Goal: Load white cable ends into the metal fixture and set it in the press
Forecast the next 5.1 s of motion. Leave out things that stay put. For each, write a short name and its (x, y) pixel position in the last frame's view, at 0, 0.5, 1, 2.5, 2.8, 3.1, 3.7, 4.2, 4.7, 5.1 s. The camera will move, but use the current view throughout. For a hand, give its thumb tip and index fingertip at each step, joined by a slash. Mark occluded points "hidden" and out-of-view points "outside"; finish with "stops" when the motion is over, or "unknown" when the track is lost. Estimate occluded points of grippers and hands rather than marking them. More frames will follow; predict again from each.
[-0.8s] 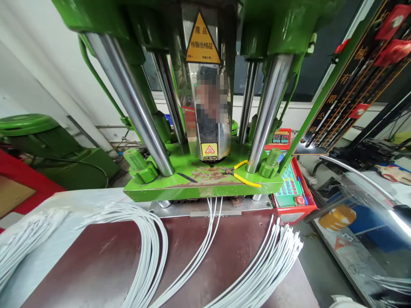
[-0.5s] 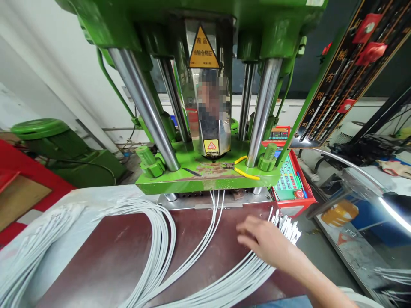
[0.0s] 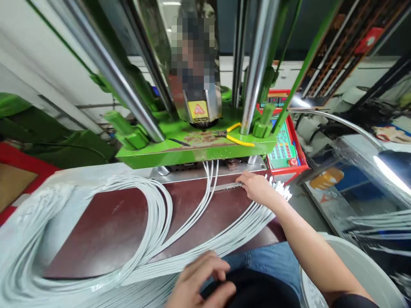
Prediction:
metal fixture bar: (229, 186) (241, 189) (241, 189) (241, 189) (241, 189) (241, 189) (241, 189) (241, 189) (233, 192) (237, 182)
bunch of four white cables: hidden hidden (240, 208) (248, 211) (271, 229) (273, 232) (279, 234) (278, 240) (247, 229) (243, 227)
left hand: (226, 274)/(226, 266) (231, 232)/(227, 224) (226, 224)/(225, 218) (227, 245)/(215, 265) (271, 268)/(265, 268) (280, 237)/(279, 249) (287, 219)/(287, 224) (282, 222)/(285, 230) (245, 210)/(249, 211) (244, 210)/(247, 209)
right hand: (244, 186)/(237, 184) (273, 197)/(265, 190) (283, 221)/(274, 216) (266, 220)/(243, 212) (266, 207)/(249, 221) (269, 208)/(250, 226) (280, 197)/(260, 192) (264, 212)/(251, 205) (237, 192)/(235, 180) (240, 186)/(243, 182)

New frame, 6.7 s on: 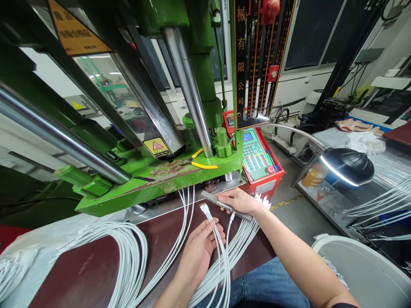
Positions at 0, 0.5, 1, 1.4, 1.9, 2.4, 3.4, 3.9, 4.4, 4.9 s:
metal fixture bar: (225, 206) (225, 207) (225, 208) (224, 207) (226, 207) (227, 207) (226, 207) (225, 208) (225, 209) (212, 211)
bunch of four white cables: (222, 246) (220, 250) (220, 249) (220, 250) (217, 247) (216, 248) (218, 247) (218, 248) (218, 249) (216, 254)
left hand: (217, 222)/(218, 220) (224, 227)/(225, 234) (222, 226)/(223, 234) (224, 225)/(225, 232) (212, 225)/(213, 224) (212, 228)/(215, 231) (206, 226)/(209, 227) (209, 229)/(213, 228) (210, 228)/(214, 229) (177, 194)/(178, 195)
right hand: (217, 198)/(211, 199) (216, 199)/(211, 199) (217, 199)/(211, 201) (216, 200)/(211, 201) (218, 198)/(213, 199) (218, 199)/(212, 201) (218, 200)/(212, 200) (218, 202)/(211, 204) (218, 203)/(209, 201) (215, 217)/(204, 210)

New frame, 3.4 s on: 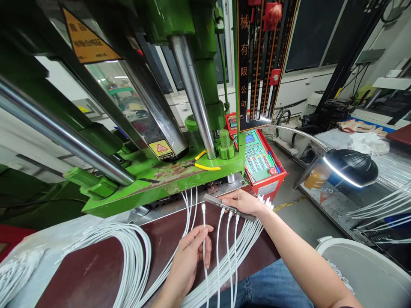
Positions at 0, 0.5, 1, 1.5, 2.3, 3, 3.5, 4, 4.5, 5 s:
metal fixture bar: (229, 208) (229, 210) (228, 210) (215, 213) (213, 216) stops
metal fixture bar: hidden hidden hidden hidden hidden hidden (192, 206) (185, 210) (191, 212) (185, 215)
bunch of four white cables: (189, 217) (189, 217) (189, 217) (189, 217) (178, 209) (191, 228) (202, 245) (194, 245) (200, 245) (200, 250)
white plastic runner scrap: hidden hidden hidden hidden hidden hidden (194, 212) (188, 215) (195, 217) (190, 221)
left hand: (209, 227)/(212, 228) (212, 230)/(216, 229) (213, 229)/(218, 230) (180, 196)/(181, 196) (187, 193)/(192, 193) (172, 215)/(190, 217) (167, 203)/(180, 207) (169, 206)/(178, 211) (176, 208)/(186, 211) (180, 209)/(187, 213)
right hand: (221, 201)/(215, 202) (221, 203)/(214, 205) (221, 205)/(212, 202) (218, 219)/(207, 212) unknown

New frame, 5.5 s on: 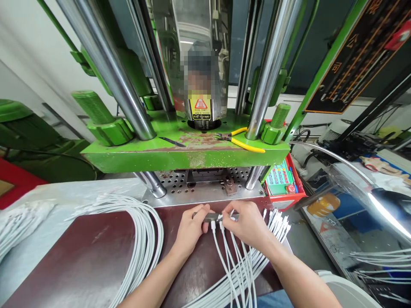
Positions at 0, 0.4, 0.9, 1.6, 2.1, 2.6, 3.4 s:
metal fixture bar: (216, 217) (224, 220) (232, 224) (254, 237) (227, 211) (220, 194) (215, 206)
bunch of four white cables: (231, 259) (232, 261) (238, 269) (255, 287) (244, 264) (188, 265) hidden
white plastic runner scrap: (227, 217) (244, 214) (307, 230) hidden hidden hidden hidden
left hand: (210, 206)/(214, 218) (211, 206)/(216, 217) (214, 211)/(219, 221) (236, 217)/(240, 229) (262, 276)/(270, 281) (182, 271)/(202, 282) (199, 219)/(197, 219)
right hand: (228, 215)/(226, 218) (252, 202)/(250, 209) (311, 210)/(301, 217) (286, 249)/(274, 236) (232, 213)/(233, 217) (220, 199)/(222, 195) (219, 204)/(220, 198)

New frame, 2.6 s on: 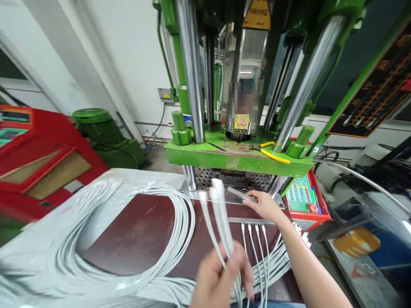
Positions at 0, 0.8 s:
metal fixture bar: (243, 196) (237, 206)
left hand: (224, 234)/(233, 250) (225, 212)/(222, 213)

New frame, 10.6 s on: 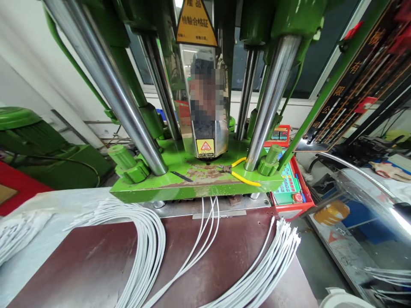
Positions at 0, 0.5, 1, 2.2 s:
metal fixture bar: (220, 214) (214, 211) (224, 231) (239, 235)

